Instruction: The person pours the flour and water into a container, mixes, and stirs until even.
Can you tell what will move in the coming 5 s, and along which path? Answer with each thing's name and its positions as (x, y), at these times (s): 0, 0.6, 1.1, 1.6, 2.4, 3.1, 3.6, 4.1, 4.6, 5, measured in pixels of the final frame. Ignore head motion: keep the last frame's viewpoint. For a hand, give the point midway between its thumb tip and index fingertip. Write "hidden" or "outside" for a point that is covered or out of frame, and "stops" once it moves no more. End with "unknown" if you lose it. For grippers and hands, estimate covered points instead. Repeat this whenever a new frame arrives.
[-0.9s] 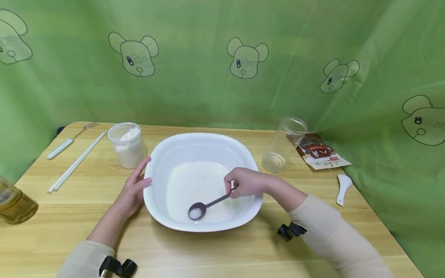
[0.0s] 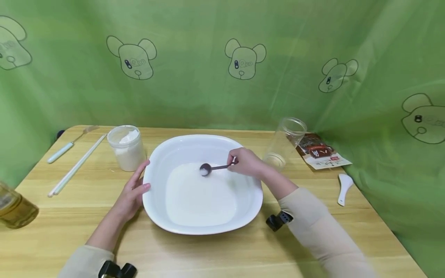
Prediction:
dark brown long-handled spoon: (217, 168) (219, 176) (206, 165) (188, 181) (228, 181) (194, 192) (231, 193) (218, 168) (196, 193) (225, 191)
right hand: (240, 167) (244, 174) (230, 165) (217, 179) (252, 178) (225, 188) (257, 186) (241, 168) (227, 189) (253, 185)

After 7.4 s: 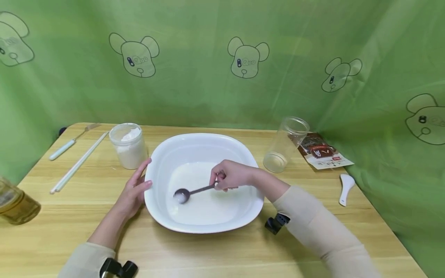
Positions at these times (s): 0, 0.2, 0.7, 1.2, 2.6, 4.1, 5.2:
dark brown long-handled spoon: (196, 191) (208, 203) (239, 177) (210, 176) (219, 183) (224, 169) (217, 172)
right hand: (226, 186) (239, 193) (264, 174) (237, 176) (246, 180) (245, 171) (240, 174)

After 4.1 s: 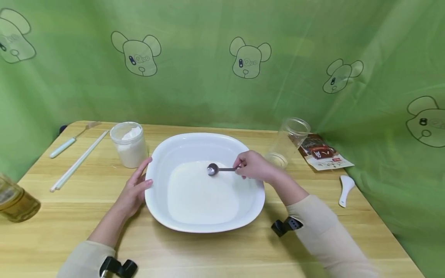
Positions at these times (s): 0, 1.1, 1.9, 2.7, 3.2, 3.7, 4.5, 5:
dark brown long-handled spoon: (225, 169) (217, 172) (232, 182) (197, 193) (235, 196) (225, 167) (215, 205) (238, 173)
right hand: (246, 171) (241, 174) (255, 180) (227, 189) (262, 189) (250, 164) (245, 195) (263, 169)

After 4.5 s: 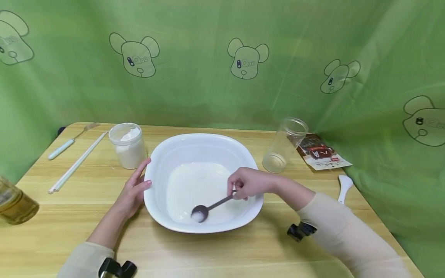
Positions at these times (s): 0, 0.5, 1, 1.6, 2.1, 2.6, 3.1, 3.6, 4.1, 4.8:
dark brown long-handled spoon: (213, 205) (237, 173) (200, 175) (228, 186) (207, 166) (202, 199) (245, 186) (218, 164) (193, 180) (225, 188)
right hand: (243, 195) (261, 169) (226, 174) (254, 179) (233, 166) (231, 190) (268, 176) (241, 163) (219, 181) (250, 175)

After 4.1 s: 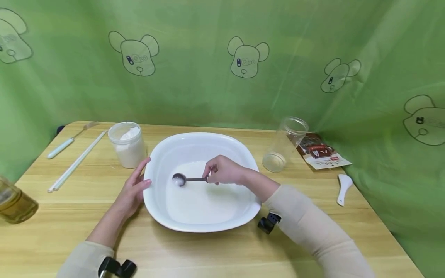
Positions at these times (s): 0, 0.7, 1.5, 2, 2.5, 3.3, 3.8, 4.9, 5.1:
dark brown long-handled spoon: (193, 179) (225, 187) (197, 189) (224, 193) (207, 167) (228, 192) (214, 167) (220, 166) (206, 165)
right hand: (219, 180) (250, 175) (226, 185) (249, 184) (231, 167) (254, 184) (238, 166) (244, 164) (231, 165)

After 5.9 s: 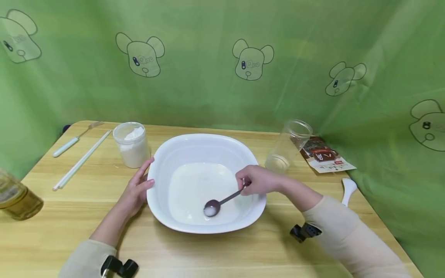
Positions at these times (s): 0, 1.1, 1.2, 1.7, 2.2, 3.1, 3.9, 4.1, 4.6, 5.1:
dark brown long-handled spoon: (226, 199) (228, 173) (225, 171) (221, 187) (223, 167) (223, 204) (203, 174) (197, 189) (236, 199) (225, 166)
right hand: (252, 190) (251, 171) (248, 170) (248, 183) (245, 167) (251, 193) (229, 174) (226, 185) (262, 188) (248, 165)

